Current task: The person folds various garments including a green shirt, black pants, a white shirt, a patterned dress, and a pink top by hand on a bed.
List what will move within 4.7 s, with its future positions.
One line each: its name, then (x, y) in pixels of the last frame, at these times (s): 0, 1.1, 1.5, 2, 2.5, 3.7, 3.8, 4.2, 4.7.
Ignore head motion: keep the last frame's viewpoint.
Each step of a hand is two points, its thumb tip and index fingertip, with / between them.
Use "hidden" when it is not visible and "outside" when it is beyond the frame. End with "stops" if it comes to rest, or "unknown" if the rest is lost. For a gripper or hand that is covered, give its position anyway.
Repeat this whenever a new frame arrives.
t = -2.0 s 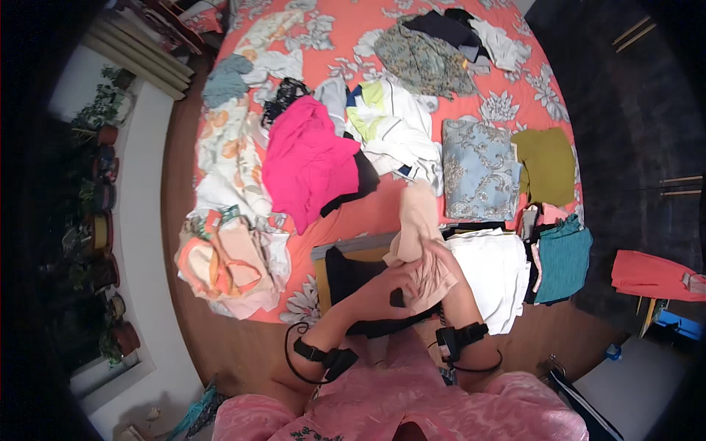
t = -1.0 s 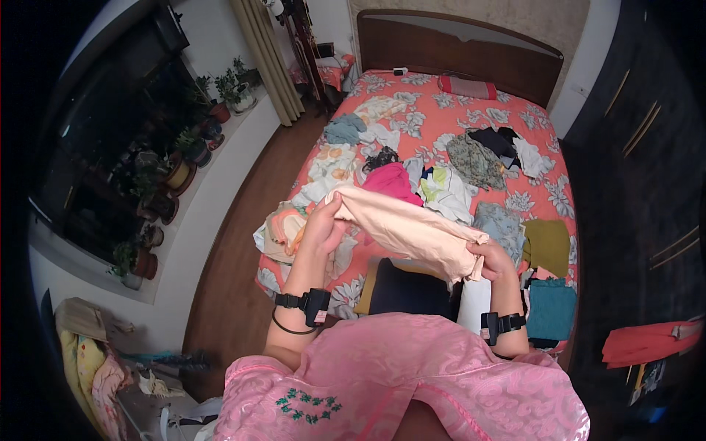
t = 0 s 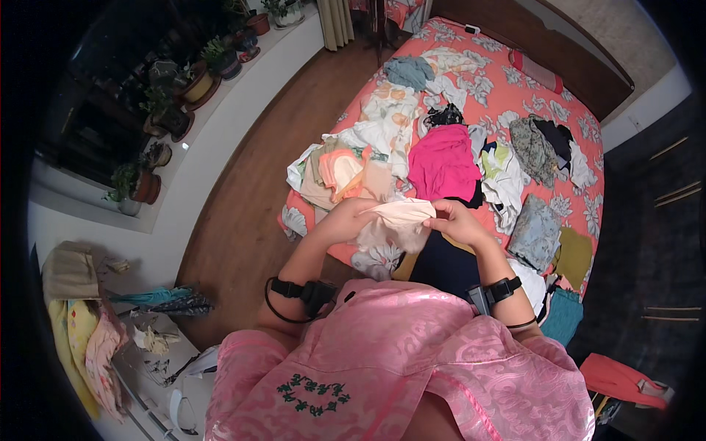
pale peach garment: (397, 222) (407, 213) (405, 197) (336, 170) stops
hot pink top: (443, 161) (443, 161) (443, 161) (443, 161) (442, 160) (540, 202) (541, 230) (526, 286) (564, 294)
left hand: (375, 217)/(384, 213) (379, 228)/(386, 213) (384, 206)/(386, 201) (302, 176)/(288, 166) (344, 196)/(337, 169) (526, 196)/(533, 172) (540, 196)/(556, 194) (602, 251)/(610, 254) (636, 283)/(674, 241)
right hand: (426, 224)/(421, 216) (435, 214)/(443, 211) (424, 163)/(426, 159) (358, 168)/(358, 162) (428, 208)/(426, 214) (634, 221)/(628, 192) (632, 258)/(633, 230) (535, 324)/(597, 301) (614, 325)/(624, 311)

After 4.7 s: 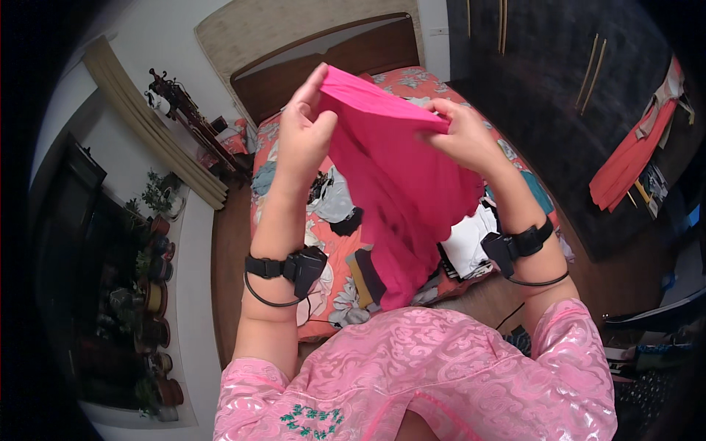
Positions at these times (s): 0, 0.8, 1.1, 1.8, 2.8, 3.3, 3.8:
hot pink top: (403, 176) (438, 171) (386, 211) (374, 196) (367, 197) (372, 206) (361, 190)
left hand: (331, 113)/(327, 67) (341, 106)/(351, 108) (379, 139)/(386, 139) (308, 163)/(309, 161) (319, 210)/(342, 201) (284, 185)/(291, 184) (257, 149)/(266, 144)
right hand: (428, 135)/(423, 120) (558, 78)/(550, 67) (399, 149)/(400, 97) (395, 129)/(385, 138) (370, 119)/(359, 128) (402, 139)/(396, 143) (421, 134)/(416, 122)

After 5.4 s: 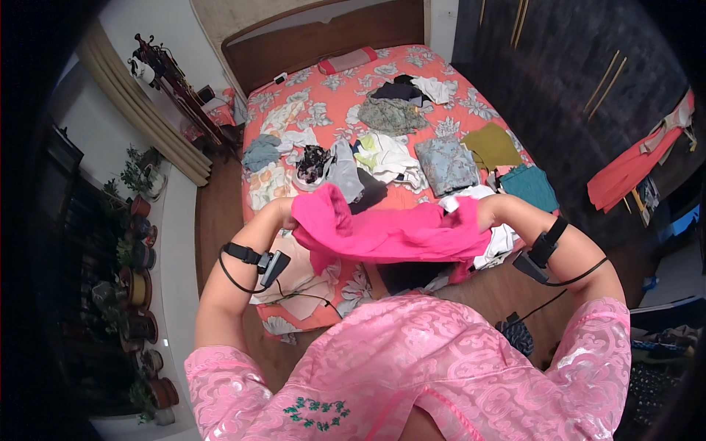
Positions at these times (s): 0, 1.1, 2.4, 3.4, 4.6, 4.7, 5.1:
hot pink top: (388, 232) (412, 267) (389, 207) (434, 217) (388, 222) (442, 272) (442, 272)
left hand: (312, 214)/(327, 210) (393, 307)/(402, 307) (355, 184)/(384, 164) (412, 275)/(427, 264) (361, 260)/(357, 259) (350, 248)/(348, 246) (339, 203)/(340, 205)
right hand: (455, 241)/(444, 237) (477, 275)/(463, 271) (409, 154)/(397, 163) (468, 248)/(464, 241) (404, 282)/(407, 268) (403, 283)/(404, 270) (408, 278)/(408, 270)

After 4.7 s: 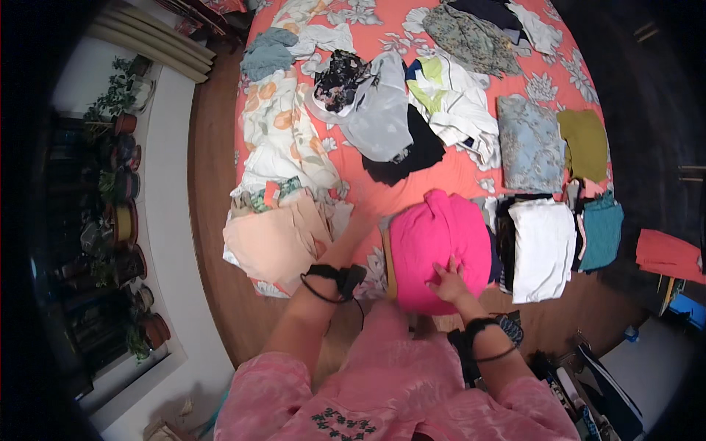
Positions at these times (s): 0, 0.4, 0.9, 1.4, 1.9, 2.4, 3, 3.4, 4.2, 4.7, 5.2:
black floral garment with gray lining: (362, 99) (365, 93) (403, 146) (417, 296) (545, 426) (592, 381) (614, 393) (600, 439) (653, 365) (592, 369) (630, 314)
left hand: (376, 218)/(374, 210) (375, 147)/(376, 146) (419, 286)/(428, 287) (409, 218)/(432, 222) (512, 394)/(528, 337) (489, 336)/(477, 296) (607, 351)/(612, 317) (554, 382)/(564, 351) (639, 299)/(643, 287) (550, 304)/(551, 288) (629, 209)/(623, 184)
right hand: (429, 286)/(435, 264) (437, 283)/(440, 268) (449, 210)/(436, 203) (456, 339)/(450, 319) (571, 331)/(565, 313) unknown

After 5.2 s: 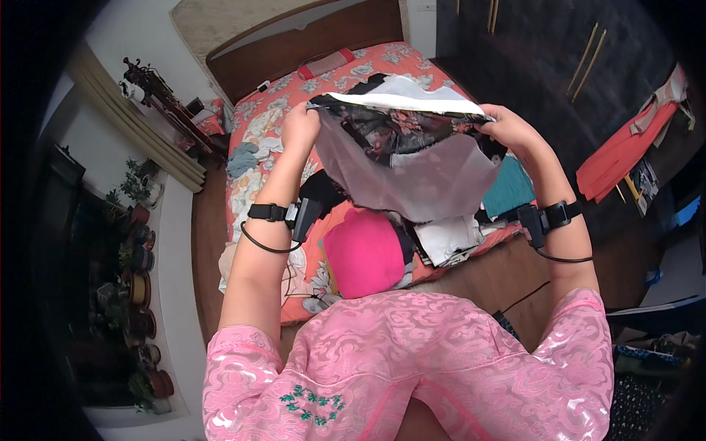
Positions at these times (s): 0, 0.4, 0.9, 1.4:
black floral garment with gray lining: (403, 149) (388, 143) (393, 162) (365, 180)
left hand: (312, 114)/(319, 112) (294, 91)/(298, 87) (381, 100)/(376, 96) (340, 104)/(344, 101)
right hand: (476, 129)/(468, 124) (469, 87)/(469, 88) (375, 64)/(367, 75) (384, 129)/(386, 117)

